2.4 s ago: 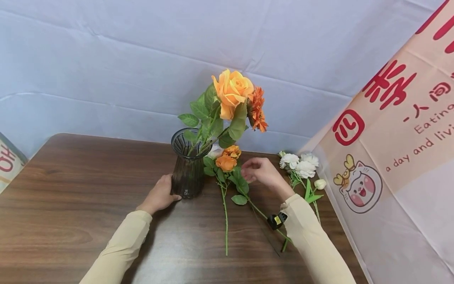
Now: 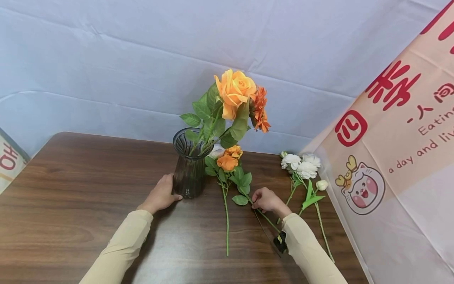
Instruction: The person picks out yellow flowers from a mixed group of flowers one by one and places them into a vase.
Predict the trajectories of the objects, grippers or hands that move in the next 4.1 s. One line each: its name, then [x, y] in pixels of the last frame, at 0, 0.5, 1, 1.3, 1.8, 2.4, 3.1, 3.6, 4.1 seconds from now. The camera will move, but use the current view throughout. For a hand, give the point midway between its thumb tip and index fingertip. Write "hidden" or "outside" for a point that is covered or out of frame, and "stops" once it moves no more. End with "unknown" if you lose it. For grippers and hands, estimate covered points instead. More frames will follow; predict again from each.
yellow-orange half-open rose with thick green stem: [243, 189] [243, 188] [245, 189] [245, 188] [245, 189] [246, 189] [248, 186] [251, 183] [254, 180]
right hand: [258, 205] [260, 204] [261, 205] [262, 206] [262, 206] [263, 205] [264, 201] [265, 198] [267, 195]

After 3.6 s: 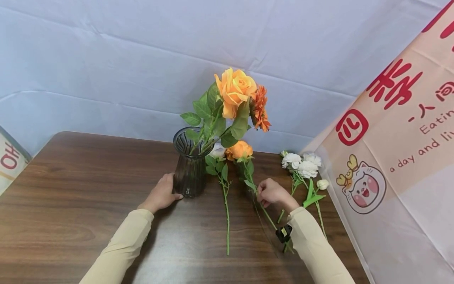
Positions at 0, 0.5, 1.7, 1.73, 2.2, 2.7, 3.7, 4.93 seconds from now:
yellow-orange half-open rose with thick green stem: [251, 182] [254, 179] [263, 175] [264, 175] [265, 175] [264, 177] [268, 176] [272, 167]
right hand: [266, 197] [267, 194] [268, 188] [268, 188] [268, 185] [264, 186] [263, 186] [264, 174]

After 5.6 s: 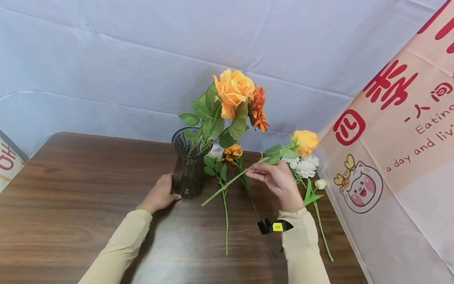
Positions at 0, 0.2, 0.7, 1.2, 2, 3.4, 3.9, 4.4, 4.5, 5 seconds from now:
yellow-orange half-open rose with thick green stem: [268, 159] [267, 155] [266, 147] [266, 140] [269, 131] [275, 129] [274, 128] [275, 127] [275, 126] [269, 125]
right hand: [260, 164] [258, 161] [258, 151] [258, 144] [261, 136] [263, 127] [256, 130] [253, 127] [252, 126] [245, 129]

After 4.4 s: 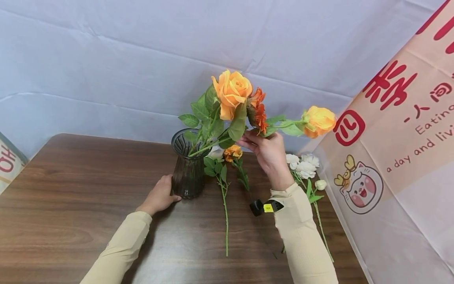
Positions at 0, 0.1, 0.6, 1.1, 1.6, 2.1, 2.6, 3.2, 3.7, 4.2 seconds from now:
yellow-orange half-open rose with thick green stem: [275, 128] [274, 127] [268, 126] [264, 125] [259, 126] [255, 127] [251, 128] [246, 130] [244, 131] [244, 133]
right hand: [252, 128] [251, 127] [245, 130] [240, 134] [237, 134] [232, 137] [227, 142] [221, 145] [218, 147] [220, 149]

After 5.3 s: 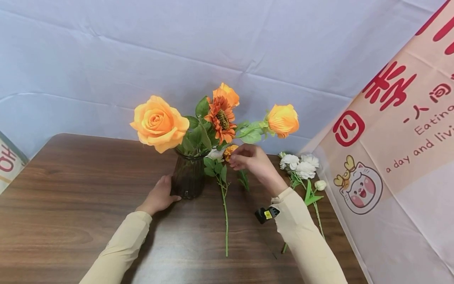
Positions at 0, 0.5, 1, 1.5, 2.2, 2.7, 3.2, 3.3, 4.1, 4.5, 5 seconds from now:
right hand: [237, 156] [247, 168] [253, 180] [257, 185] [256, 191] [256, 193] [253, 192] [253, 193] [255, 197] stops

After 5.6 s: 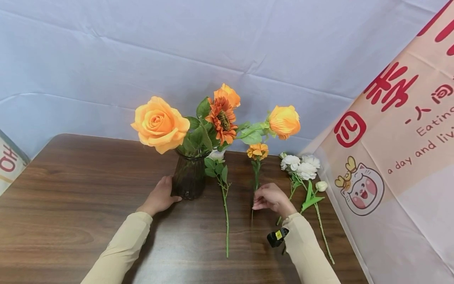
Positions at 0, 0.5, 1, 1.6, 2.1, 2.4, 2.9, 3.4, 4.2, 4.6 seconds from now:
small ruffled orange flower with thin dark stem: [256, 176] [263, 173] [270, 170] [274, 169] [276, 167] [279, 165] [281, 161] [282, 153] [281, 142] [281, 139]
right hand: [260, 197] [261, 192] [263, 190] [263, 188] [265, 184] [265, 181] [266, 174] [266, 165] [267, 150] [267, 147]

